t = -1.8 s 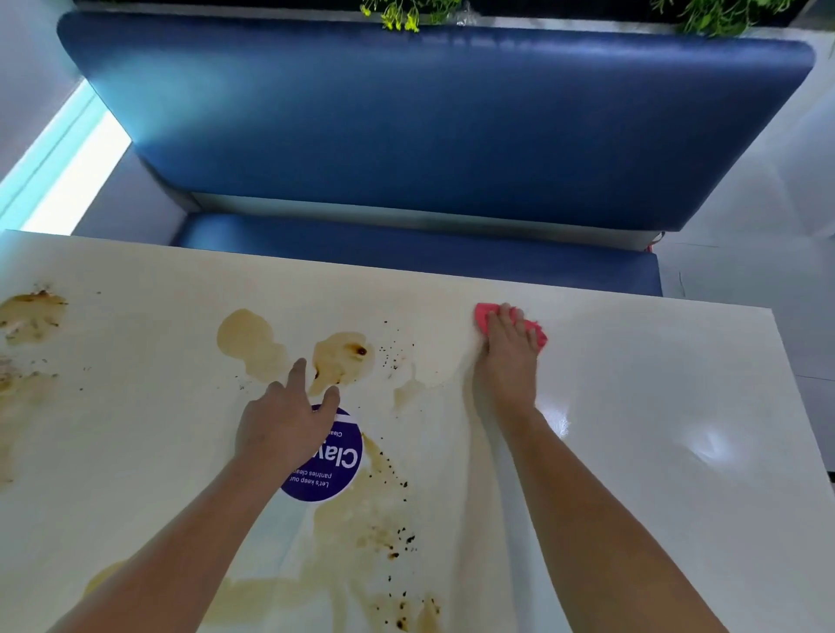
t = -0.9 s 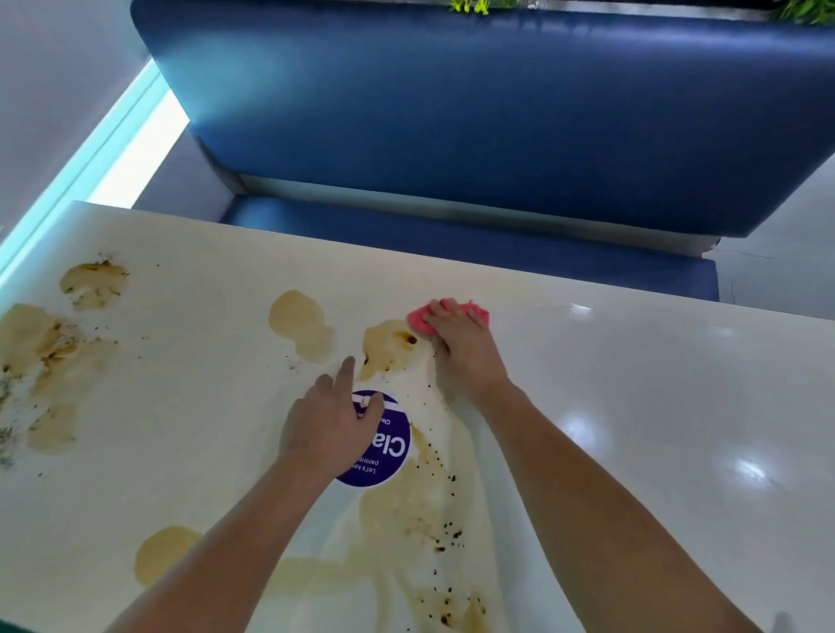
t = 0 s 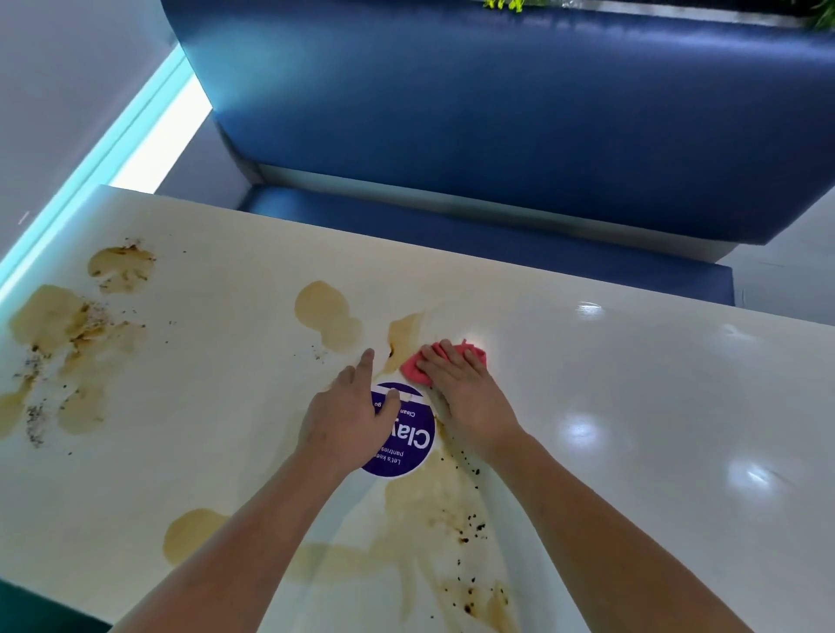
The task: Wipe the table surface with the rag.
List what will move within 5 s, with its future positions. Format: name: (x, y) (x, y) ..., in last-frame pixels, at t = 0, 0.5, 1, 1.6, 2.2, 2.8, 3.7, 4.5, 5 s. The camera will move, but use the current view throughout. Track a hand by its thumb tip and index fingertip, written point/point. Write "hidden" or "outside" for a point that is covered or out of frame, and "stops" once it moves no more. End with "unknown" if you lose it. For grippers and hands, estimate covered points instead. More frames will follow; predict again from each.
pink cleaning rag: (441, 362) (445, 335) (399, 336) (442, 360) (486, 429) (474, 413) (453, 425) (452, 468) (445, 534)
left hand: (391, 384)/(364, 343) (347, 386)/(332, 351) (367, 408)/(354, 363) (361, 407)/(347, 363) (386, 449)/(368, 406) (372, 466)/(348, 418) (371, 462)/(346, 415) (369, 484)/(346, 436) (424, 542)/(426, 487)
right hand: (428, 380)/(420, 359) (436, 351)/(429, 326) (393, 355)/(374, 347) (439, 382)/(416, 377) (479, 451)/(456, 433) (455, 439)/(442, 408) (444, 449)/(428, 430) (445, 489)/(429, 456) (487, 482)/(483, 436)

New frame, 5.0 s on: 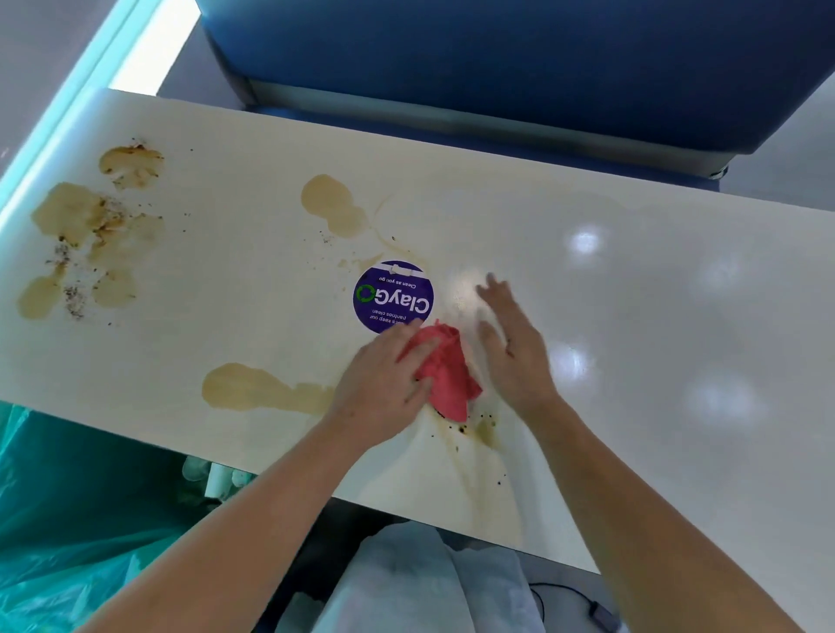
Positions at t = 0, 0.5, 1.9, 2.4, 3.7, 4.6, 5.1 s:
pink cleaning rag: (444, 369) (410, 369) (453, 433) (323, 410) (497, 361) (200, 389) (96, 443)
left hand: (426, 373)/(427, 336) (432, 385)/(415, 347) (469, 465)/(478, 423) (331, 424)/(346, 390) (281, 349)/(282, 322) (128, 380)/(143, 365) (60, 405)/(81, 389)
right hand: (479, 324)/(476, 288) (513, 341)/(511, 312) (535, 421)/(537, 382) (363, 391)/(364, 355) (495, 381)/(503, 359) (196, 412)/(196, 386) (120, 445)/(101, 427)

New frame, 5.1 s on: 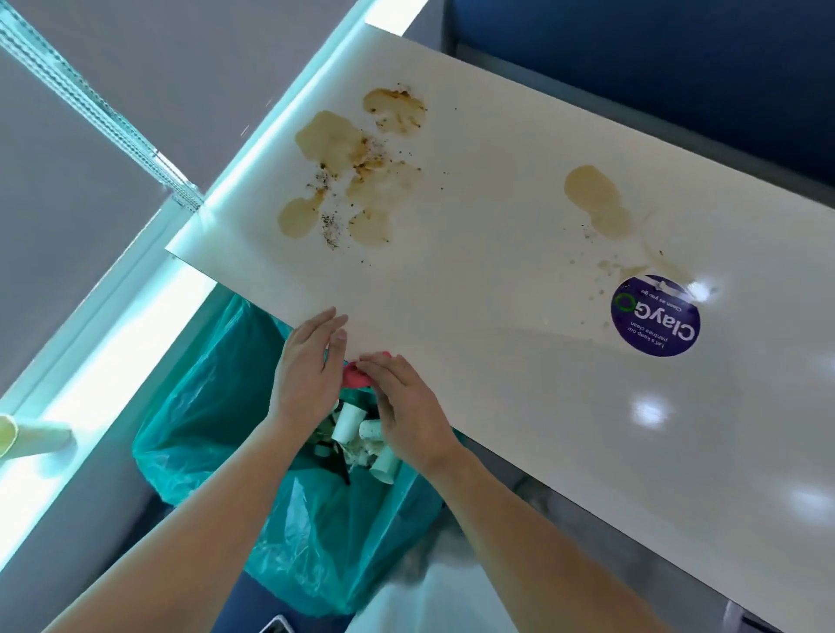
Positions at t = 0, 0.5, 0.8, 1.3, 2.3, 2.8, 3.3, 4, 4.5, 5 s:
pink cleaning rag: (357, 376) (430, 318) (424, 322) (443, 306) (483, 298) (458, 319) (456, 319) (404, 314) (404, 325) (414, 298)
left hand: (336, 330)/(343, 318) (373, 299)/(380, 287) (369, 312)/(380, 306) (387, 314)/(392, 303) (368, 306)/(383, 298) (370, 303)/(383, 295) (372, 307)/(382, 298) (378, 306)/(386, 294) (376, 308)/(384, 295) (367, 296)/(381, 288)
right hand: (378, 384)/(363, 361) (432, 332)/(432, 303) (422, 339)/(426, 324) (444, 326)/(451, 311) (488, 318)/(486, 307) (470, 301)/(458, 291) (448, 320)/(461, 289) (408, 315)/(410, 292) (404, 339)/(398, 325) (396, 316)/(413, 294)

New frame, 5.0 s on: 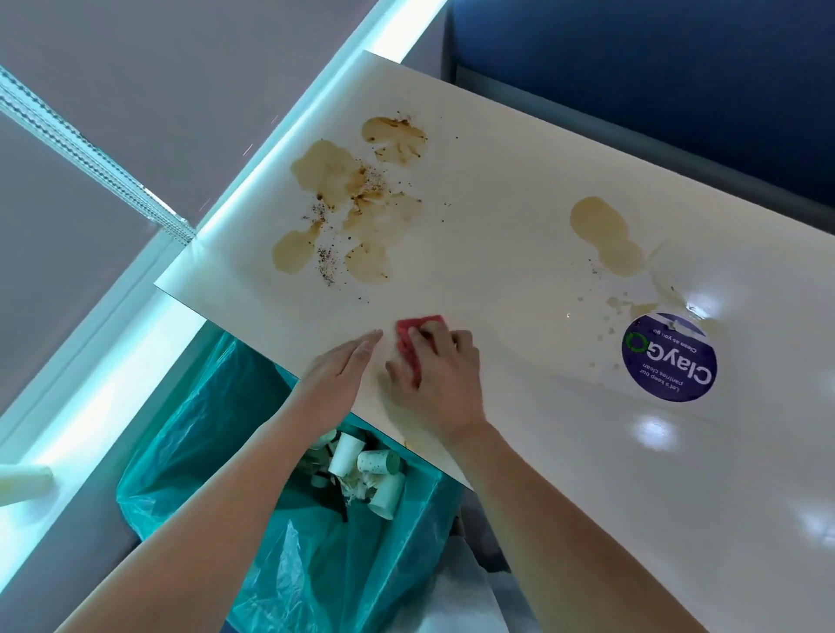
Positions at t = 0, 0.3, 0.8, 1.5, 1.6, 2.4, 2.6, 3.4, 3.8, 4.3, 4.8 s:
pink cleaning rag: (416, 341) (460, 357) (488, 388) (502, 408) (478, 412) (644, 479) (511, 438) (664, 436) (468, 382) (519, 336) (597, 313)
left hand: (367, 343)/(381, 331) (364, 341)/(380, 328) (369, 346)/(381, 332) (423, 392)/(425, 361) (453, 410)/(455, 376) (658, 495)/(653, 444) (533, 443)/(513, 397) (489, 388)/(474, 353) (415, 348)/(413, 332) (481, 320)/(463, 302) (552, 296)/(531, 281)
right hand: (396, 361)/(415, 336) (455, 375)/(461, 357) (488, 410)/(490, 389) (485, 430)/(504, 402) (487, 432)/(491, 390) (768, 520)/(768, 480) (780, 539)/(783, 499) (636, 448)/(654, 415) (440, 411)/(448, 368) (485, 351)/(499, 317) (583, 333)/(593, 298)

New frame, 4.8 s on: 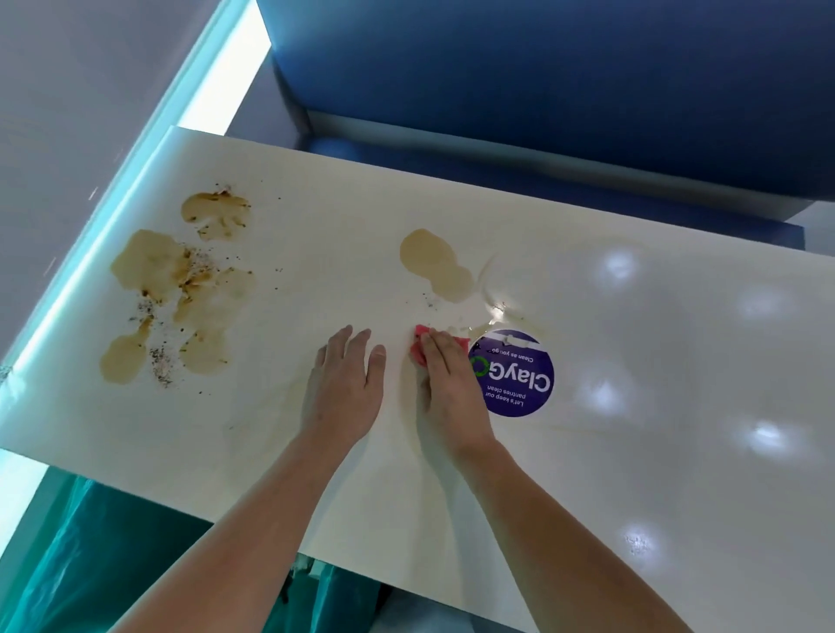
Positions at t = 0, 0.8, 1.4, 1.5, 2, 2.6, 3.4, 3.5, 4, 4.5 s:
pink cleaning rag: (434, 346) (555, 232) (560, 301) (553, 297) (496, 284) (487, 286) (485, 249) (461, 259) (476, 238) (471, 227)
left hand: (376, 347)/(365, 331) (427, 330)/(413, 318) (416, 333)/(411, 318) (417, 334)/(411, 317) (416, 334)/(412, 315) (419, 335)/(411, 314) (384, 305)/(369, 280) (381, 304)/(367, 284) (380, 304)/(370, 282) (370, 305)/(371, 277)
right hand: (427, 369)/(427, 333) (555, 255)/(568, 219) (551, 329)/(555, 270) (541, 324)/(546, 267) (488, 315)/(483, 260) (494, 327)/(472, 261) (464, 261)/(477, 232) (441, 272)/(443, 245) (457, 250)/(460, 226) (456, 237)/(459, 218)

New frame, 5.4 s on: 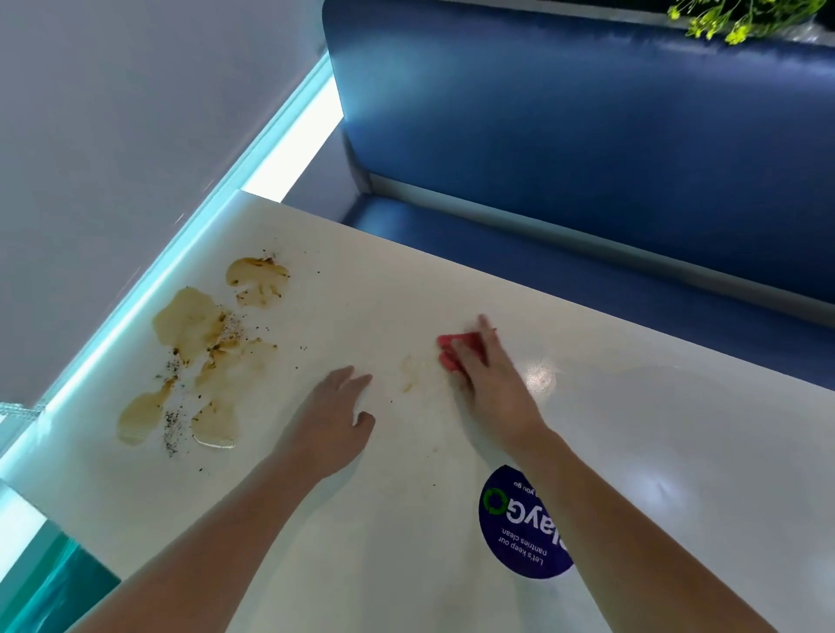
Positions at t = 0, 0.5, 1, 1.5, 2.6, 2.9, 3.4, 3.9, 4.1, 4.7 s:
pink cleaning rag: (461, 351) (380, 385) (429, 401) (433, 395) (337, 451) (199, 567) (196, 570) (219, 539) (237, 542) (245, 518)
left hand: (363, 410)/(366, 371) (343, 413)/(352, 378) (346, 412)/(352, 379) (299, 462)/(308, 427) (178, 542)/(193, 500) (162, 545)/(187, 501) (155, 545)/(183, 505) (201, 529)/(203, 491) (224, 541)/(242, 496) (253, 531)/(245, 475)
right hand: (452, 363)/(457, 335) (378, 400)/(373, 374) (427, 419)/(423, 390) (422, 413)/(436, 388) (326, 473)/(339, 441) (188, 597)/(199, 552) (182, 605)/(198, 558) (217, 519)/(237, 475) (307, 480)/(313, 477) (259, 473)/(293, 500)

